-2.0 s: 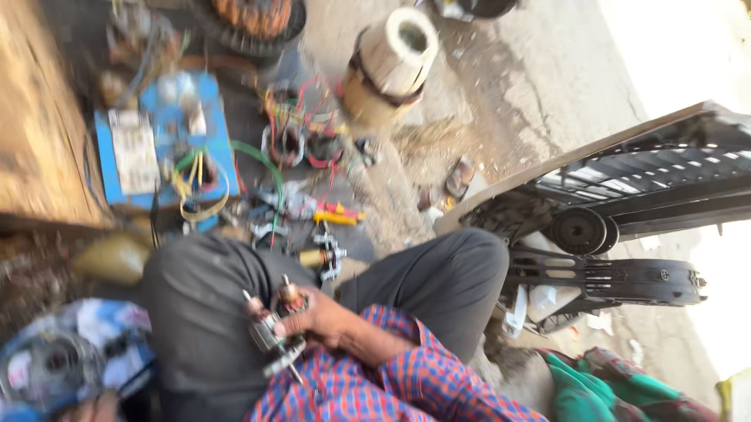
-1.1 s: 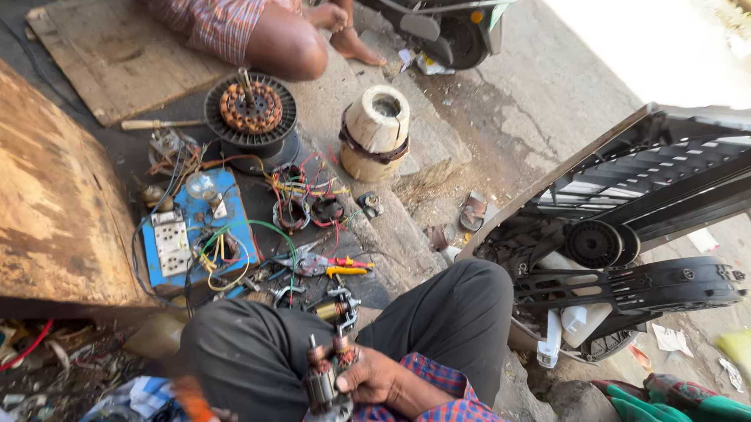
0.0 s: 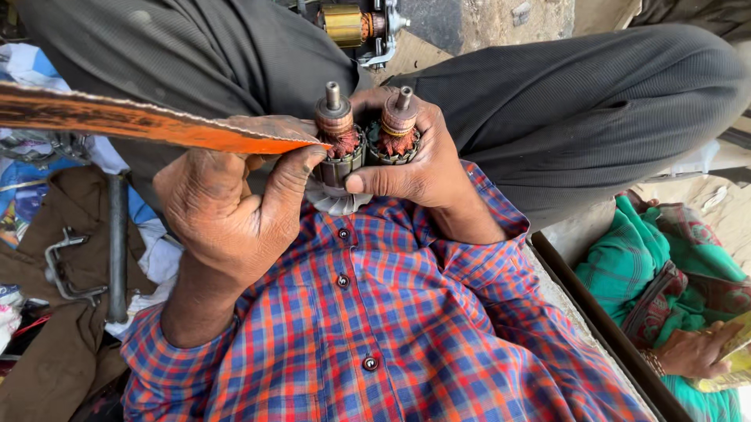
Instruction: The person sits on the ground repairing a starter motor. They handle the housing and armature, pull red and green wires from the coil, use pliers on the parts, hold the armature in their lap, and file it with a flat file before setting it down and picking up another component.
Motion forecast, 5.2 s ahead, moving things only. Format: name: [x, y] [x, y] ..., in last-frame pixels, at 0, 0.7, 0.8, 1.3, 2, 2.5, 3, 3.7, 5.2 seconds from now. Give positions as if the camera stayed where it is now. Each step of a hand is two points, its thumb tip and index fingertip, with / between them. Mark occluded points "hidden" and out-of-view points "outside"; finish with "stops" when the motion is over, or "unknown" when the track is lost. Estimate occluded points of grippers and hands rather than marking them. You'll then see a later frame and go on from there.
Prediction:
orange hacksaw blade: [153, 123] [201, 57] [198, 55] [183, 101] [261, 194] [230, 124] [144, 168] [131, 128] [161, 69]
copper-wound armature with grey fan: [339, 155] [341, 149] [345, 147] [353, 179] [369, 203] [351, 181] [362, 197] [388, 220] [342, 211]
copper-wound armature with green insulation: [394, 138] [395, 135] [398, 132] [416, 150] [426, 166] [407, 155] [415, 163] [436, 171] [388, 176]
left hand: [322, 146]/[288, 125] [334, 134]/[295, 120] [337, 132]/[298, 117] [301, 147]/[277, 124] [319, 220]/[289, 184] [341, 232]/[323, 184] [181, 207]/[161, 183] [148, 214]/[142, 225] [344, 243]/[354, 235]
right hand: [347, 189]/[347, 120] [347, 183]/[350, 117] [349, 180]/[350, 110] [377, 210]/[364, 132] [400, 238]/[368, 157] [382, 216]/[360, 137] [388, 232]/[355, 160] [398, 251]/[363, 187] [369, 248]/[342, 180]

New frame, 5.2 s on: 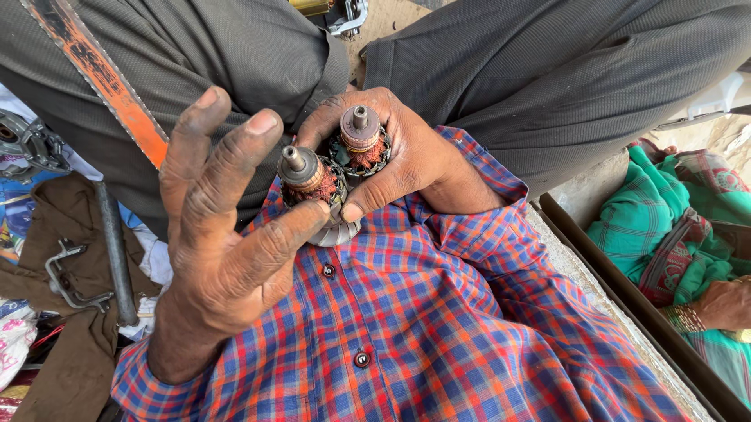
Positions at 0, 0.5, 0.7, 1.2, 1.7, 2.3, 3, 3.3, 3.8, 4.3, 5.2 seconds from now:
orange hacksaw blade: [96, 68] [96, 68] [96, 68] [96, 68] [96, 68] [96, 68] [96, 68] [96, 68] [96, 68] [96, 68] [93, 50]
copper-wound armature with grey fan: [316, 190] [316, 189] [315, 186] [325, 100] [334, 142] [325, 166] [335, 206] [331, 202] [318, 165] [277, 120] [288, 121]
copper-wound armature with green insulation: [361, 147] [362, 146] [362, 143] [388, 78] [401, 114] [389, 134] [393, 160] [393, 157] [378, 130] [359, 114] [346, 109]
left hand: [321, 223]/[327, 214] [317, 227]/[299, 203] [321, 221]/[317, 204] [314, 192]/[249, 124] [362, 222]/[294, 151] [336, 217]/[339, 200] [338, 233]/[349, 243] [334, 241]/[338, 243] [341, 210]/[287, 158] [290, 162]/[254, 88] [213, 177]/[151, 158]
right hand: [349, 226]/[311, 156] [350, 224]/[309, 158] [349, 222]/[308, 156] [354, 135]/[332, 54] [362, 183]/[336, 92] [353, 213]/[326, 132] [366, 227]/[337, 169] [364, 230]/[330, 161] [351, 202]/[314, 124] [334, 173]/[292, 77] [305, 164]/[285, 80]

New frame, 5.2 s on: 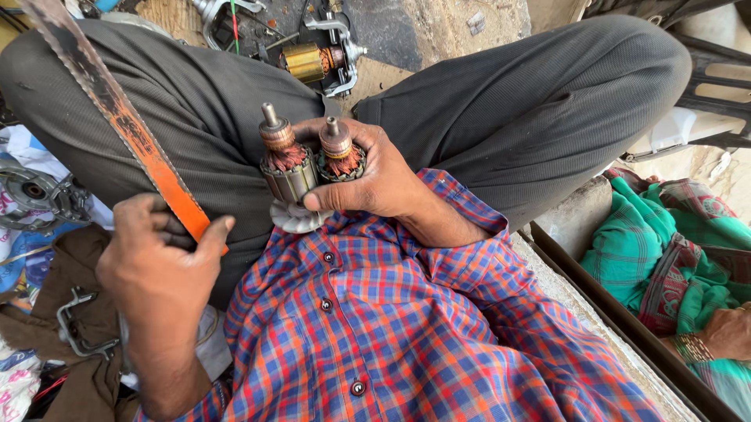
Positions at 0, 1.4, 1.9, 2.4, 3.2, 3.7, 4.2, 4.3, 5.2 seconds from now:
orange hacksaw blade: [127, 123] [142, 234] [141, 220] [82, 276] [161, 280] stops
copper-wound armature with grey fan: [290, 173] [244, 185] [243, 188] [278, 221] [333, 150] [273, 133] [4, 307] [8, 312] hidden
copper-wound armature with green insulation: [340, 161] [300, 193] [299, 194] [326, 195] [376, 124] [332, 134] [331, 106] [324, 105] hidden
left hand: [222, 224]/[168, 210] [293, 201]/[274, 196] [295, 202]/[278, 196] [119, 274]/[126, 285] [178, 280]/[153, 269] [303, 165]/[259, 101] [55, 295]/[4, 313] [48, 305]/[1, 326] outside
right hand: [305, 210]/[288, 140] [280, 239]/[261, 187] [284, 239]/[263, 193] [305, 253]/[278, 199] [357, 180]/[335, 97] [306, 175]/[276, 95] [312, 117]/[302, 82] [306, 117]/[296, 84] [132, 299]/[112, 252]

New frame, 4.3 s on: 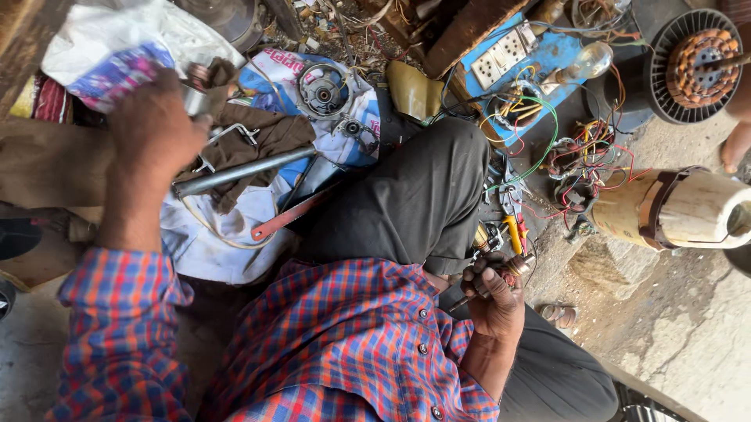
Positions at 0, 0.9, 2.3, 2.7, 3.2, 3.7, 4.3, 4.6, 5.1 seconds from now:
left hand: [210, 122]/[173, 87] [187, 79]/[153, 45] [509, 223]/[512, 218] [508, 221]/[511, 218] [504, 221]/[507, 219] [501, 220]/[504, 217] [505, 223]/[506, 220] [500, 224]/[501, 220] [497, 224]/[498, 221]
right hand: [488, 272]/[493, 258] [384, 230]/[365, 193] [521, 271]/[555, 256] [513, 268]/[543, 255] [507, 271]/[534, 258] stops

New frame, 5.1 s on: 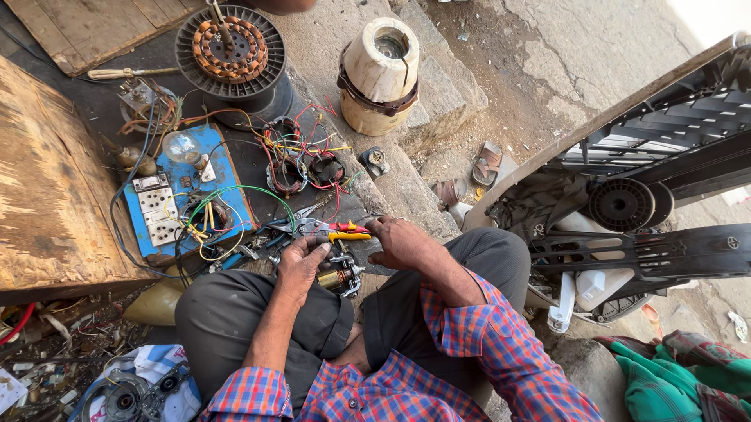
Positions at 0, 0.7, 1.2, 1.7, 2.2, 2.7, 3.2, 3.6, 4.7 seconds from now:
motor assembly with gold armature and silver brackets: [332, 279] [332, 279] [332, 279] [332, 279] [332, 279] [346, 277] [314, 242] [308, 238] [306, 240]
left hand: [327, 247]/[327, 241] [329, 249]/[329, 243] [329, 247]/[330, 242] [322, 243]/[322, 237] [313, 252]/[309, 240] [332, 277]/[330, 263] [324, 256]/[309, 240] [311, 252]/[297, 234] [356, 276]/[355, 276]
right hand: [370, 263]/[367, 224] [371, 262]/[366, 224] [370, 262]/[367, 225] [374, 263]/[372, 230] [378, 271]/[375, 236] [358, 278]/[370, 263] [346, 235]/[346, 215] [338, 233]/[332, 217] [390, 199]/[395, 180]

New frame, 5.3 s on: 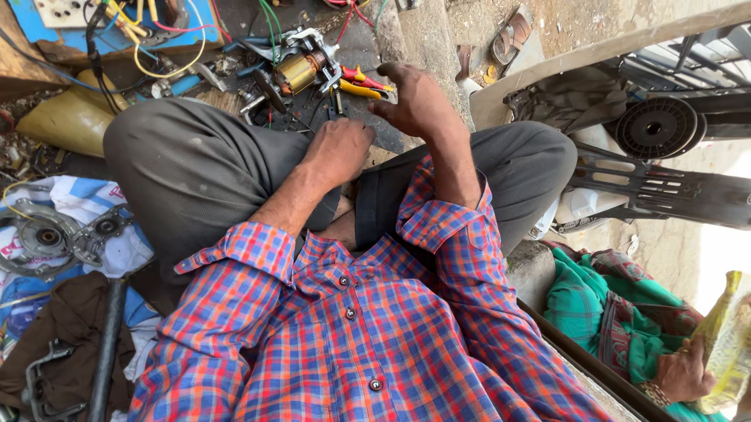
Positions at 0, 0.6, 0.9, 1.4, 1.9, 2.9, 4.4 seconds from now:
left hand: [359, 144]/[364, 141] [366, 145]/[370, 137] [366, 147]/[369, 138] [368, 147]/[371, 137] [366, 147]/[369, 139] [385, 152]/[386, 134] [366, 109]/[326, 34]
right hand: [372, 107]/[382, 70] [376, 106]/[387, 66] [374, 106]/[386, 66] [371, 108]/[381, 68] [367, 109]/[374, 73] [350, 100]/[359, 90] [338, 87]/[344, 88]

